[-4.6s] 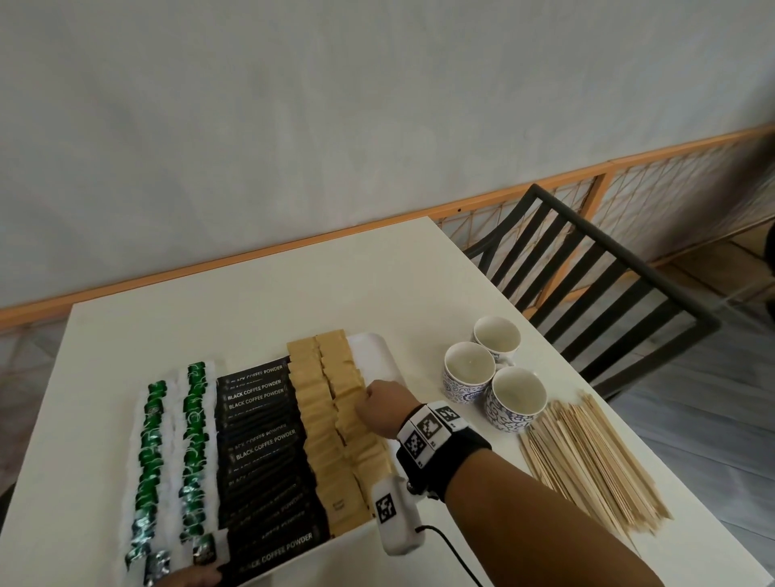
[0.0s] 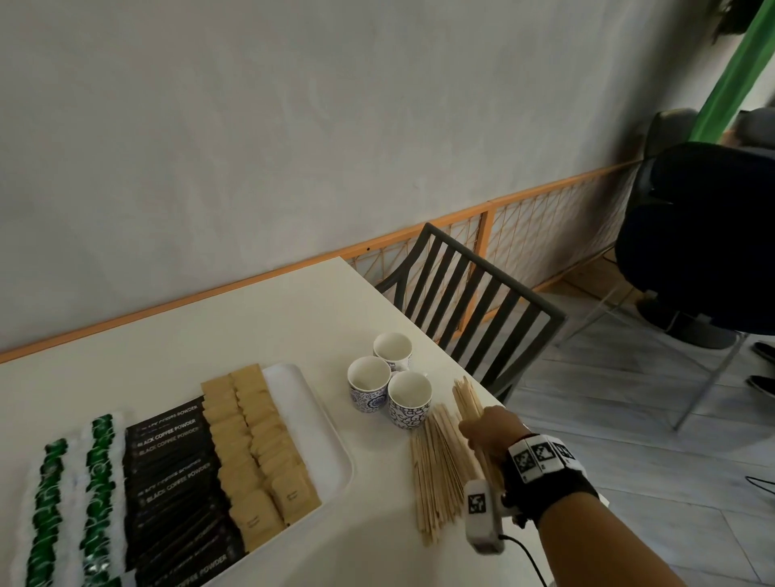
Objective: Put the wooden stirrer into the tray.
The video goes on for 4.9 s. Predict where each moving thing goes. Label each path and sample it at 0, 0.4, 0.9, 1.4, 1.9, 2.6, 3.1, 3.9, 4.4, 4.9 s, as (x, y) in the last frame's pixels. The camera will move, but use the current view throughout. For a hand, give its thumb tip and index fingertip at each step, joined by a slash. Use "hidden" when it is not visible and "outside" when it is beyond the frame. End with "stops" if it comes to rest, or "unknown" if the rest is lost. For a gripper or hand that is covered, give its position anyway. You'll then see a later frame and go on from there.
bundle of wooden stirrers: hidden hidden (227, 496) (235, 560) (248, 559) (250, 564) (251, 567) (193, 496) (190, 470) hidden

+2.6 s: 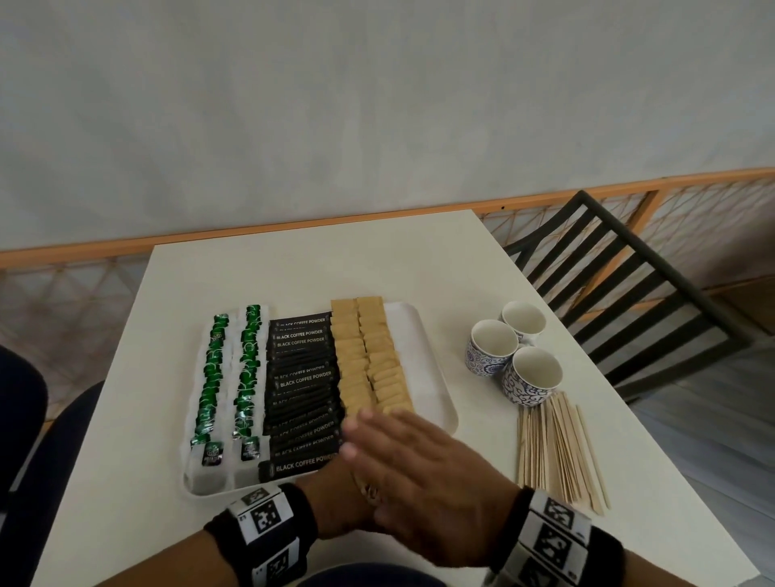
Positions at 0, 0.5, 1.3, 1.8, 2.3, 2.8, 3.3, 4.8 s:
bundle of wooden stirrers: (368, 472) (372, 476) (342, 399) (340, 375) hidden hidden hidden (411, 337)

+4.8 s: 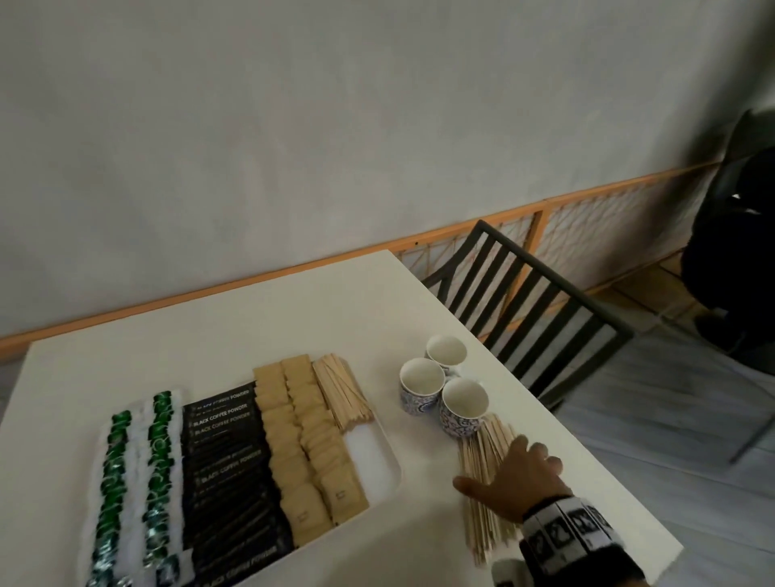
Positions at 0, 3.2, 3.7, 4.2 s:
bundle of wooden stirrers: (490, 484) hidden (269, 514) (261, 497)

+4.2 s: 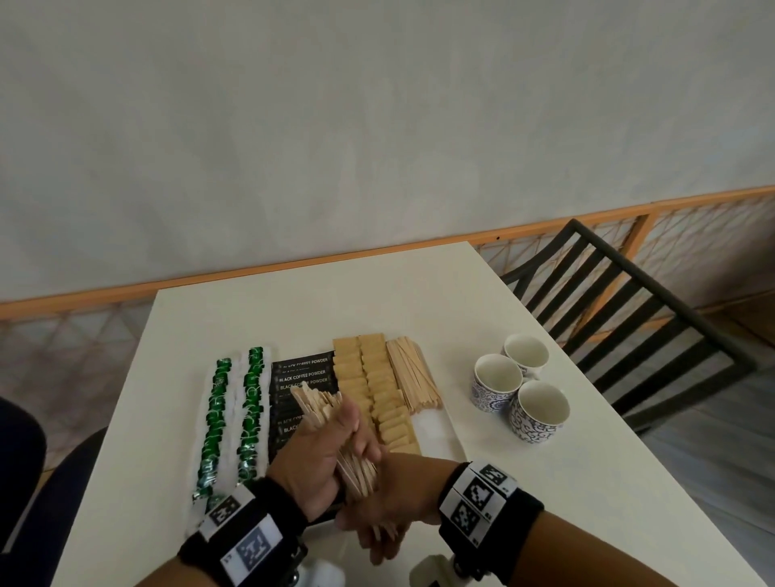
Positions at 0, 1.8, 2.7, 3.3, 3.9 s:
bundle of wooden stirrers: (345, 454) (352, 495) (359, 437) (430, 411) (424, 414)
left hand: (356, 402)/(357, 444) (398, 534)/(377, 515) (407, 471)/(370, 455) (322, 457)/(308, 429) (214, 498)/(227, 483)
right hand: (334, 527)/(344, 516) (373, 531)/(370, 436) (358, 479)/(343, 444) (415, 426)/(437, 427) (415, 434)/(433, 428)

